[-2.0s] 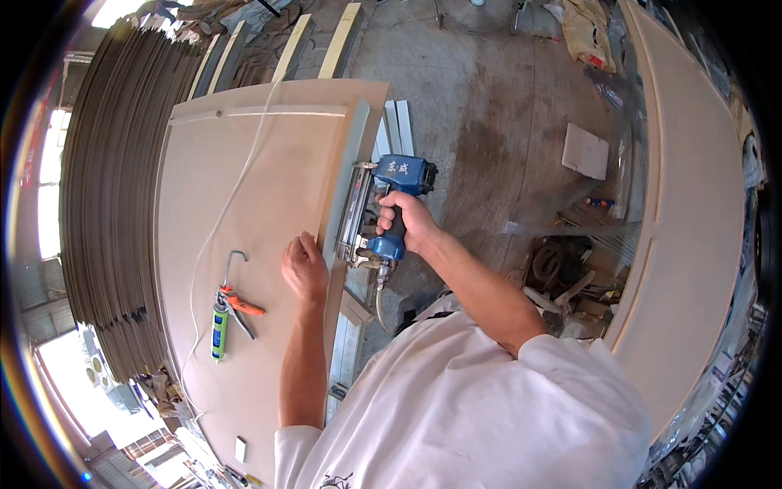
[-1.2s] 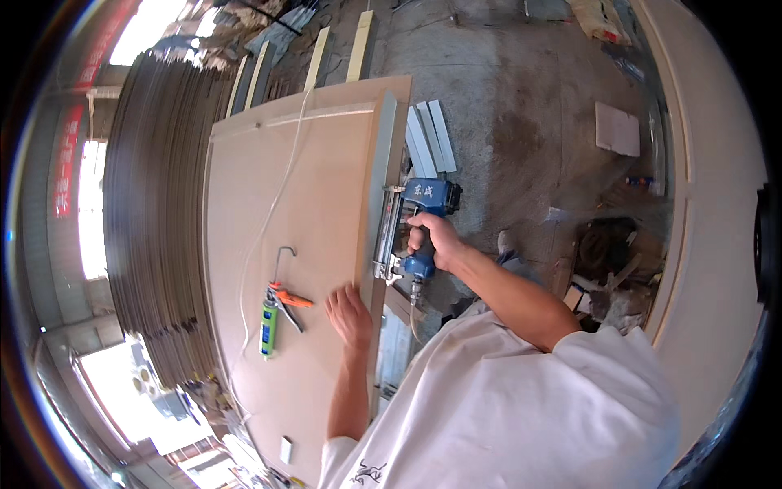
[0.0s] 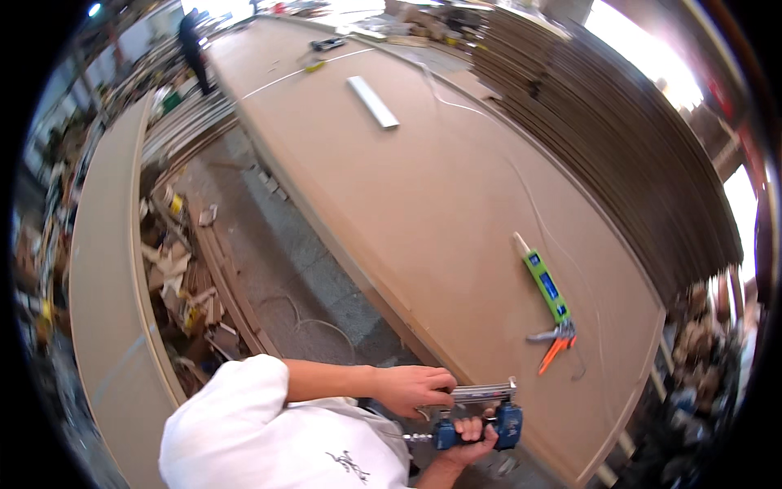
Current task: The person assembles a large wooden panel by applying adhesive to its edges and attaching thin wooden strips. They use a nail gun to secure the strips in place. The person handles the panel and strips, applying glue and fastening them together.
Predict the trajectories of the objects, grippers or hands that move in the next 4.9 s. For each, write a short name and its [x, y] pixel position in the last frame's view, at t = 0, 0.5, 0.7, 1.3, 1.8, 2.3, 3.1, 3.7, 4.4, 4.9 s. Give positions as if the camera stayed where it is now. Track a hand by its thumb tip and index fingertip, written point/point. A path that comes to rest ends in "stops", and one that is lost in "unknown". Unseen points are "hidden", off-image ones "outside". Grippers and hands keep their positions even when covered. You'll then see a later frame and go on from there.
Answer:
blue pneumatic nail gun: [479, 421] [355, 303] [294, 265] [266, 164] [323, 165] [332, 183] [320, 181] [329, 194] [307, 150] [285, 111]
gray strip of nails: hidden hidden hidden hidden hidden hidden hidden [338, 70] [329, 75] [294, 102]
left hand: [420, 417]/[450, 405] [326, 358]/[313, 331] [286, 321]/[266, 307] [208, 217]/[202, 221] [244, 110]/[245, 107] [335, 76]/[337, 77] [342, 89]/[341, 91] [330, 71]/[332, 76] [324, 74]/[324, 79] [293, 104]/[296, 101]
right hand: [493, 427]/[492, 411] [379, 303]/[362, 288] [309, 266]/[294, 257] [278, 159]/[270, 155] [338, 161]/[330, 158] [346, 183]/[336, 181] [334, 182]/[319, 179] [341, 190]/[341, 184] [320, 147]/[316, 145] [291, 104]/[295, 109]

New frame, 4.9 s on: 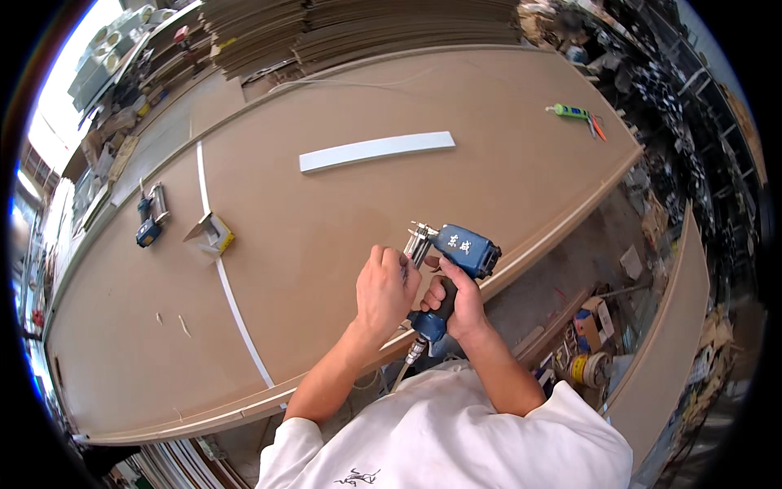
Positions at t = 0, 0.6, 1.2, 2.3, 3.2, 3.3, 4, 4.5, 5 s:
blue pneumatic nail gun: [444, 275] [543, 296] [609, 334] [640, 240] [643, 187] [643, 186] [636, 175] stops
gray strip of nails: [404, 267] [516, 260] hidden hidden hidden hidden hidden hidden hidden
left hand: [410, 268]/[401, 262] [510, 278]/[506, 273] [598, 311]/[598, 306] [614, 199]/[609, 210] [609, 158]/[603, 158] stops
right hand: [446, 260]/[427, 262] [553, 284]/[535, 280] [616, 327]/[607, 318] [647, 242]/[641, 236] [646, 188]/[642, 186] [645, 186]/[642, 184] [637, 174]/[635, 174] stops

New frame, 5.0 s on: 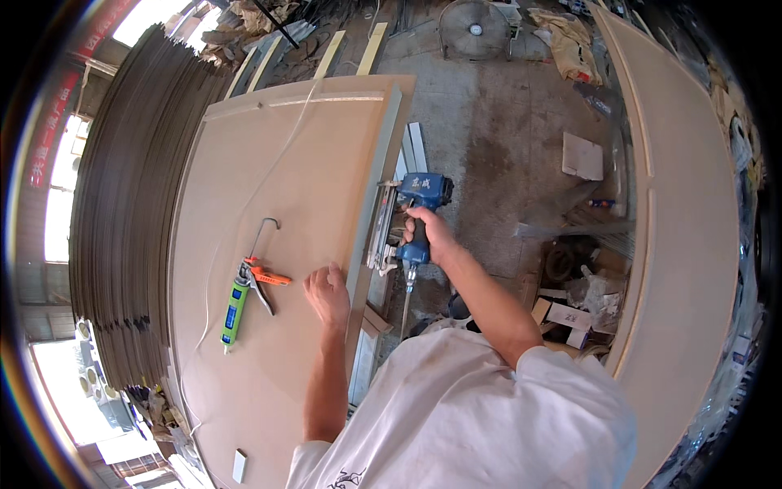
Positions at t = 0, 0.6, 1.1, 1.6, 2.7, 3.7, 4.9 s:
blue pneumatic nail gun: [412, 214] [411, 234] [411, 226] [403, 246] [388, 305] [373, 354] [377, 400]
left hand: [333, 266]/[333, 270] [336, 275]/[333, 276] [336, 298]/[336, 296] [336, 295]/[323, 286] [319, 342]/[325, 344] [315, 336]/[321, 340] [323, 418]/[322, 413]
right hand: [410, 210]/[406, 213] [409, 229]/[403, 229] [408, 223]/[405, 226] [402, 245]/[403, 250] [385, 306]/[383, 310] [368, 356]/[370, 362] [373, 399]/[371, 398]

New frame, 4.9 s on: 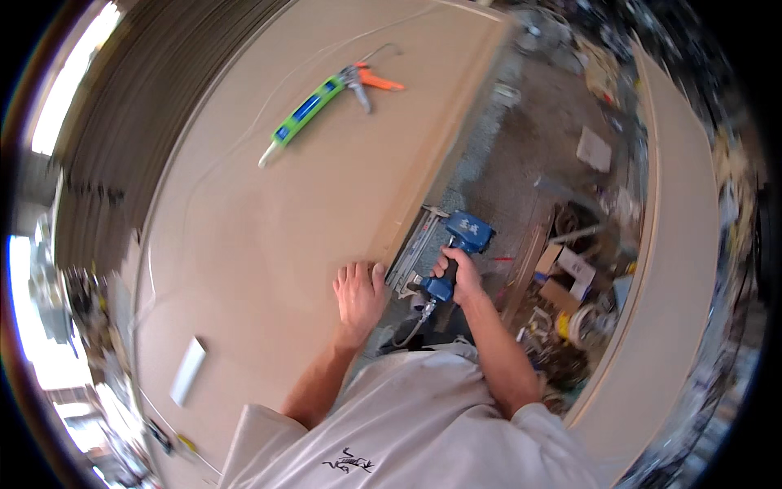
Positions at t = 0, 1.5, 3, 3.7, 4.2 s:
blue pneumatic nail gun: [450, 251] [427, 279] [401, 323] [398, 317] [378, 344]
left hand: [379, 268]/[372, 268] [318, 333]/[319, 340] [332, 319]/[325, 309] [310, 374]/[305, 365] [301, 373]/[296, 364]
right hand: [446, 249]/[441, 251] [424, 277]/[421, 273] [398, 321]/[397, 320] [398, 314]/[395, 310] [373, 338]/[374, 342]

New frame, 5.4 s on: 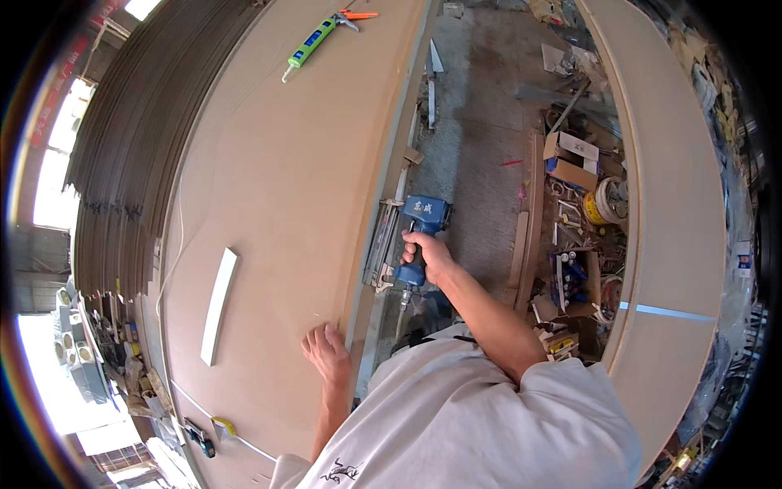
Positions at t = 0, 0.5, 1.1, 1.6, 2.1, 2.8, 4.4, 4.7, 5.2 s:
blue pneumatic nail gun: [412, 236] [402, 252] [391, 287] [385, 317] [381, 339] [380, 372] [360, 434] [359, 442] [354, 457]
left hand: [329, 330]/[328, 326] [322, 324]/[324, 326] [319, 320]/[321, 326] [316, 316]/[319, 322] [309, 344]/[305, 336] [311, 376]/[311, 365] [305, 404]/[307, 398] [305, 402]/[304, 394] [301, 402]/[303, 390]
right hand: [406, 235]/[405, 236] [392, 255]/[393, 257] [383, 291]/[382, 292] [374, 322]/[373, 321] [369, 345]/[371, 346] [372, 373]/[375, 376] [351, 439]/[352, 440] [349, 446]/[350, 448] [346, 460]/[349, 463]

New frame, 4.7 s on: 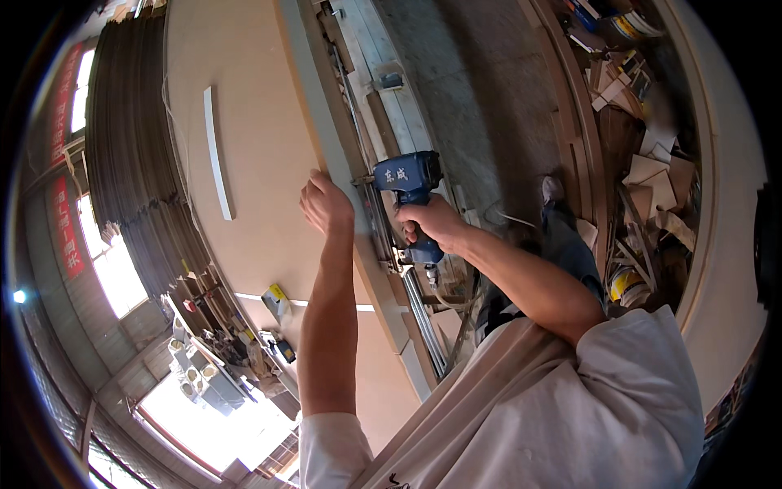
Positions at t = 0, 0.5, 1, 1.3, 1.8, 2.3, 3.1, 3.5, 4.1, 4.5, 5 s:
blue pneumatic nail gun: [409, 203] [417, 237] [423, 245] [428, 259] [433, 286] [437, 307] [443, 330] [444, 340] [463, 325] [577, 231] [553, 161]
left hand: [313, 171]/[324, 179] [303, 168]/[315, 168] [348, 259]/[356, 259] [345, 257]/[354, 255] [336, 250]/[351, 247] [334, 243]/[343, 234] [335, 242]/[341, 235] [332, 246]/[343, 241] [343, 238]/[349, 237] [380, 224]/[364, 223] [448, 244]/[425, 236]
right hand: [397, 216]/[402, 219] [406, 249]/[413, 255] [413, 260]/[418, 262] [419, 271]/[425, 275] [422, 296]/[429, 299] [428, 316]/[433, 317] [435, 341]/[436, 341] [437, 351]/[439, 350] [460, 331]/[465, 330] [576, 215]/[571, 215] [540, 158]/[540, 157]

